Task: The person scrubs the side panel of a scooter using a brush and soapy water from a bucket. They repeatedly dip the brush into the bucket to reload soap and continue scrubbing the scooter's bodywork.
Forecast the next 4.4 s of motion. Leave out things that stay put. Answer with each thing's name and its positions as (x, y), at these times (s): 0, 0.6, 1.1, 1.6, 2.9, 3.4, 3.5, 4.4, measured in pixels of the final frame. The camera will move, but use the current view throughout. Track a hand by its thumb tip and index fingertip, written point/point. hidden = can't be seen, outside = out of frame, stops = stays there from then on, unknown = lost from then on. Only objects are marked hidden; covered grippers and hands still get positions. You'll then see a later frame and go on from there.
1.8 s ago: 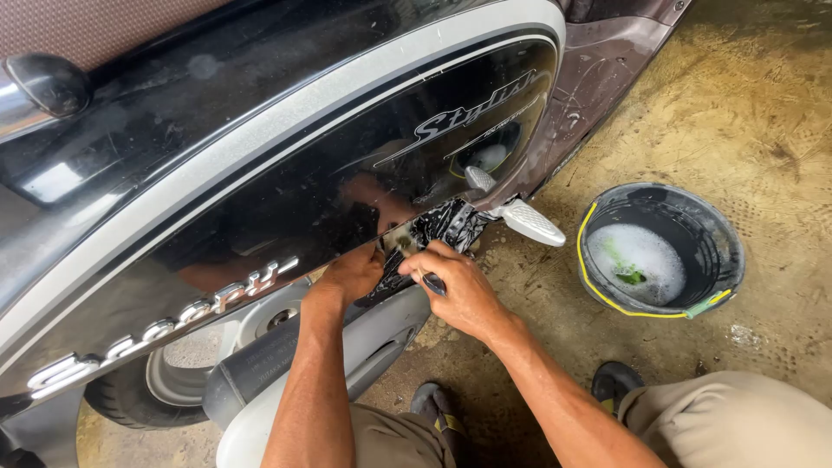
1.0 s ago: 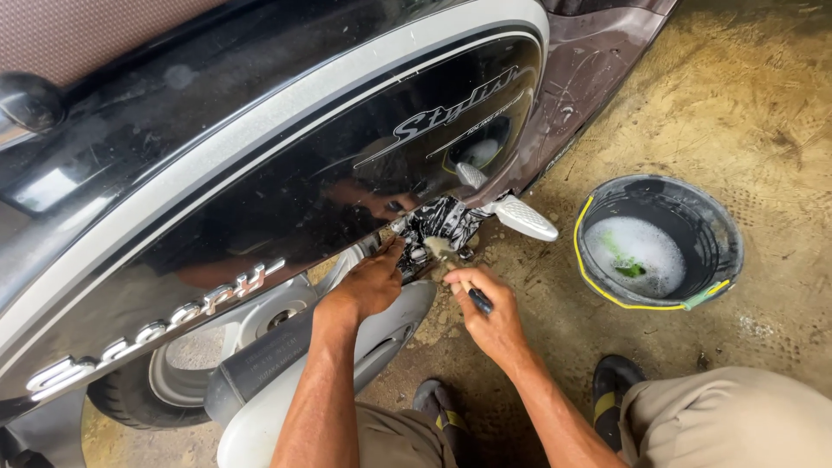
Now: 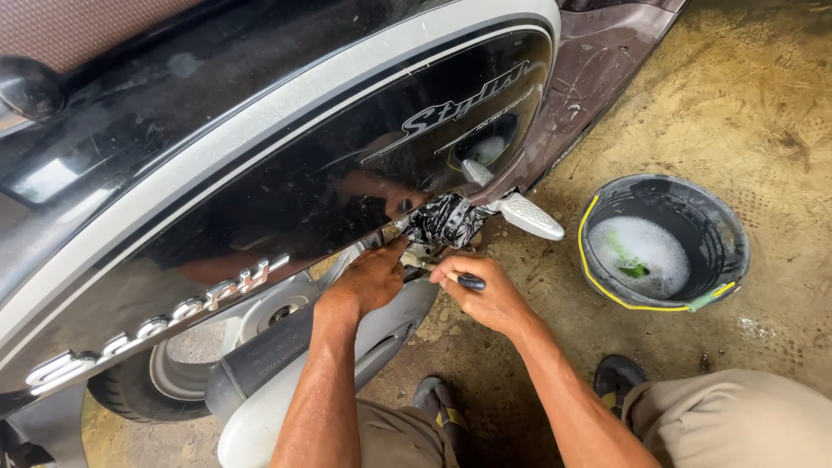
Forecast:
paintbrush with dark-tipped wooden handle: (442, 272) (454, 277) (459, 279) (458, 286) (467, 272) stops
left hand: (393, 265)/(405, 241) (392, 269)/(405, 247) (398, 273)/(404, 249) (405, 282)/(396, 247) stops
right hand: (446, 287)/(433, 286) (455, 288)/(445, 283) (455, 286)/(449, 281) (462, 287)/(452, 285) (479, 266)/(473, 263) (479, 267)/(475, 264) (483, 265)/(475, 264) (472, 268)/(465, 263)

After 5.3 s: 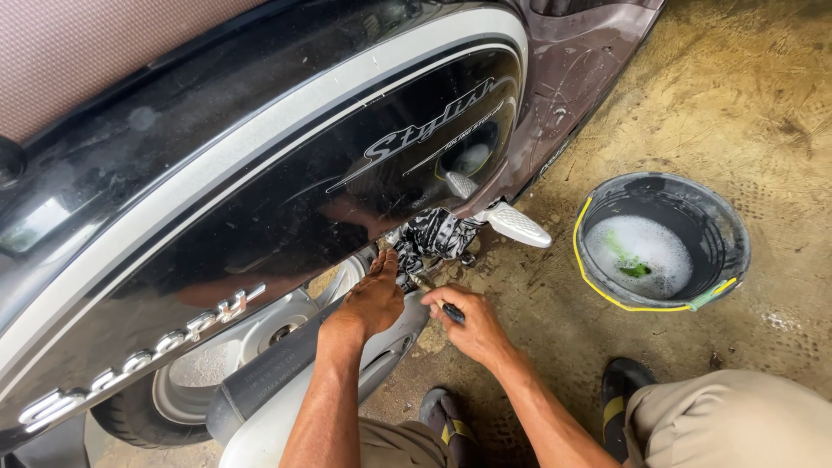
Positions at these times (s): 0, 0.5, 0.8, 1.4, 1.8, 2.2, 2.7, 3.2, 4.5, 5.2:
paintbrush with dark-tipped wooden handle: (437, 299) (434, 306) (432, 300) (436, 267) (443, 264) (438, 262) (442, 260) (451, 262) (464, 277) (451, 279)
right hand: (437, 312)/(425, 303) (428, 314)/(419, 312) (426, 314)/(422, 307) (434, 275)/(431, 268) (442, 267)/(437, 263) (434, 262)/(429, 260) (443, 264)/(436, 257) (455, 277)/(443, 266) (470, 274)/(459, 270) (457, 282)/(447, 281)

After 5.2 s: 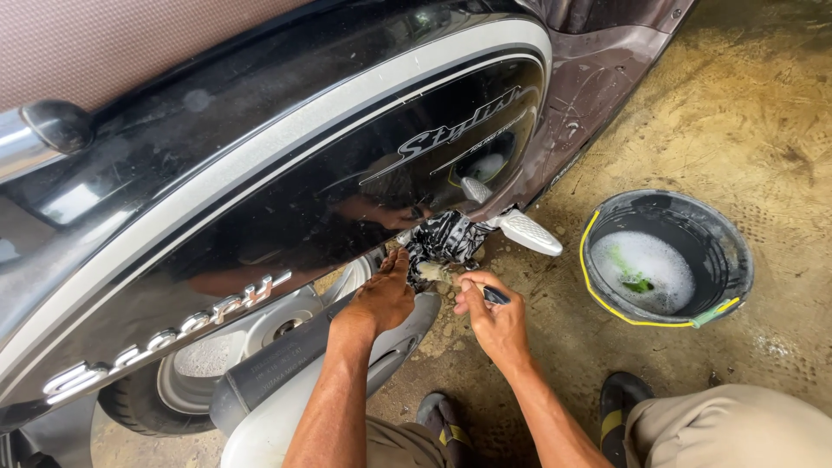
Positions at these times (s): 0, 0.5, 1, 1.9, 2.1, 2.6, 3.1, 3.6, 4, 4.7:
paintbrush with dark-tipped wooden handle: (462, 281) (458, 282) (466, 270) (459, 284) (459, 278) (452, 296) (459, 293) (468, 293) stops
left hand: (403, 288)/(399, 251) (403, 288)/(398, 253) (402, 290)/(397, 250) (404, 288)/(398, 252) (402, 290)/(397, 251) (405, 292)/(401, 254) (403, 289)/(400, 253) (407, 293)/(401, 254) (410, 290)/(402, 255) (422, 286)/(406, 249)
right hand: (467, 285)/(457, 283) (453, 288)/(442, 281) (464, 280)/(458, 272) (457, 294)/(450, 286) (459, 286)/(451, 280) (451, 302)/(443, 297) (459, 302)/(454, 295) (463, 297)/(456, 292) (462, 293)/(457, 289) (465, 295)/(461, 287)

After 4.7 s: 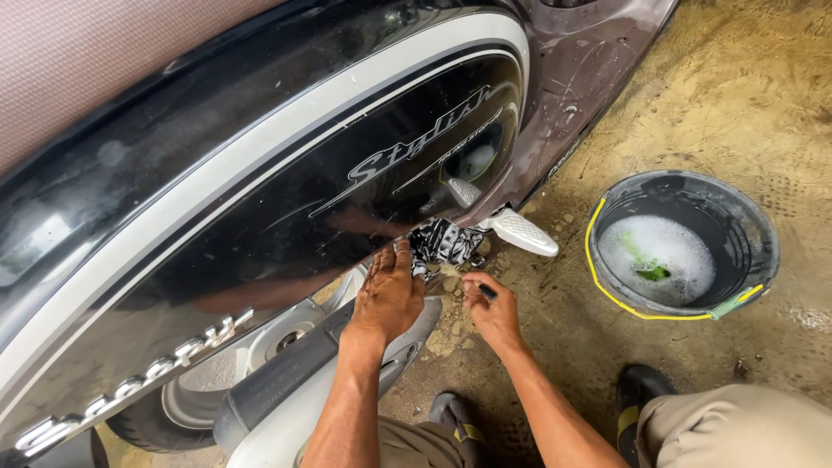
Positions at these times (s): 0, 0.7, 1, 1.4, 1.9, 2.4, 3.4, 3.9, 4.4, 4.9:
left hand: (418, 284)/(401, 245) (423, 285)/(411, 249) (423, 283)/(413, 248) (423, 283)/(413, 248) (424, 284)/(413, 248) (426, 283)/(414, 248) (429, 283)/(414, 249) (428, 279)/(416, 242) (431, 275)/(424, 231) (431, 276)/(422, 232)
right hand: (467, 286)/(462, 278) (458, 291)/(451, 282) (458, 290)/(452, 284) (462, 286)/(458, 281) (467, 287)/(463, 281) (467, 294)/(455, 283) (459, 302)/(453, 299) (497, 270)/(490, 266) (499, 276)/(491, 270) (502, 278)/(494, 273)

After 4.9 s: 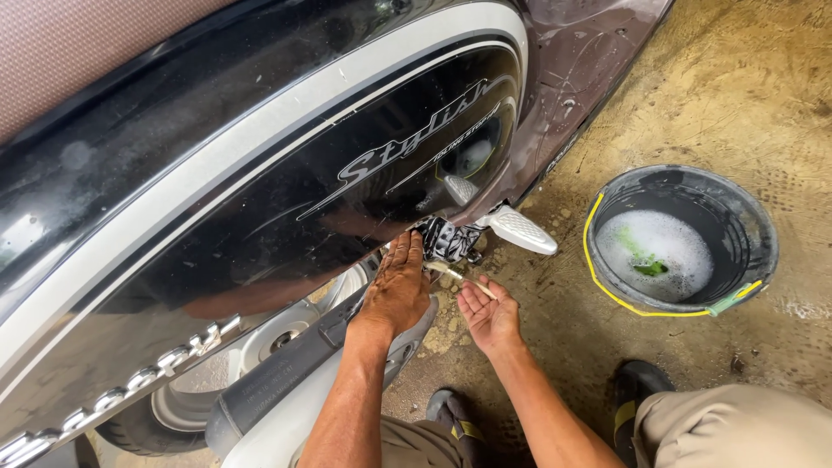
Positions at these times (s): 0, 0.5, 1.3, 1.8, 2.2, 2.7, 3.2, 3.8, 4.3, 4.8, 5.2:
paintbrush with dark-tipped wooden handle: (465, 279) (468, 280) (473, 301) (470, 274) (456, 278) (454, 261) (451, 245) (439, 252) (452, 261) (456, 286) (457, 281)
left hand: (422, 281)/(413, 236) (422, 279)/(414, 236) (420, 270)/(414, 230) (409, 263)/(415, 230) (406, 257)/(409, 252) (404, 263)/(406, 258) (403, 262)/(406, 257) (406, 267)/(408, 269) (407, 264)/(411, 250) (411, 266)/(419, 235) (414, 266)/(424, 231)
right hand: (493, 282)/(486, 276) (498, 287)/(491, 281) (469, 308)/(462, 298) (470, 288)/(460, 280) (460, 289)/(450, 284) (456, 270)/(444, 263) (456, 247)/(440, 248) (430, 257)/(417, 247) (453, 284)/(436, 272) (457, 305)/(442, 300) (461, 305)/(445, 297)

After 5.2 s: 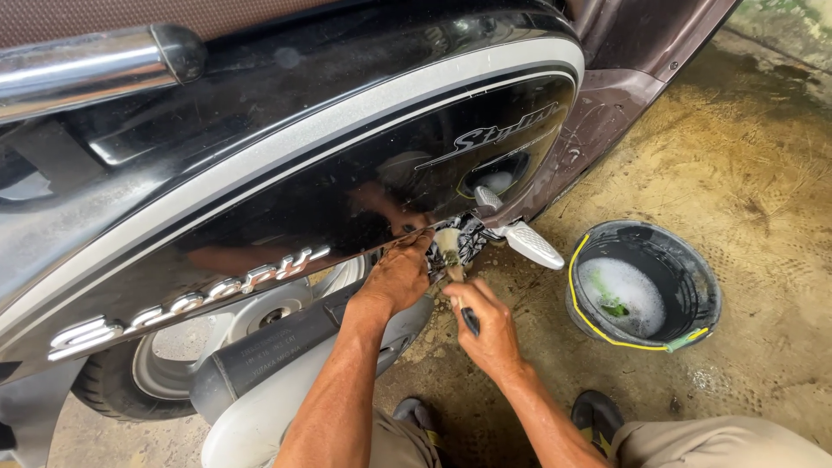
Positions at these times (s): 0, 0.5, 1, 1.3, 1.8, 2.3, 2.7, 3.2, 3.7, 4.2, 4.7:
paintbrush with dark-tipped wooden handle: (458, 281) (452, 301) (468, 281) (460, 303) (467, 297) (474, 281) (456, 303) (467, 300) (489, 290) (506, 280) (494, 274)
right hand: (458, 304)/(446, 294) (456, 329)/(443, 314) (468, 299)/(456, 292) (460, 320)/(452, 314) (467, 314)/(459, 309) (472, 300)/(463, 294) (455, 324)/(446, 316) (468, 315)/(460, 308) (486, 299)/(481, 293) (500, 284)/(494, 278) (487, 277)/(483, 266)

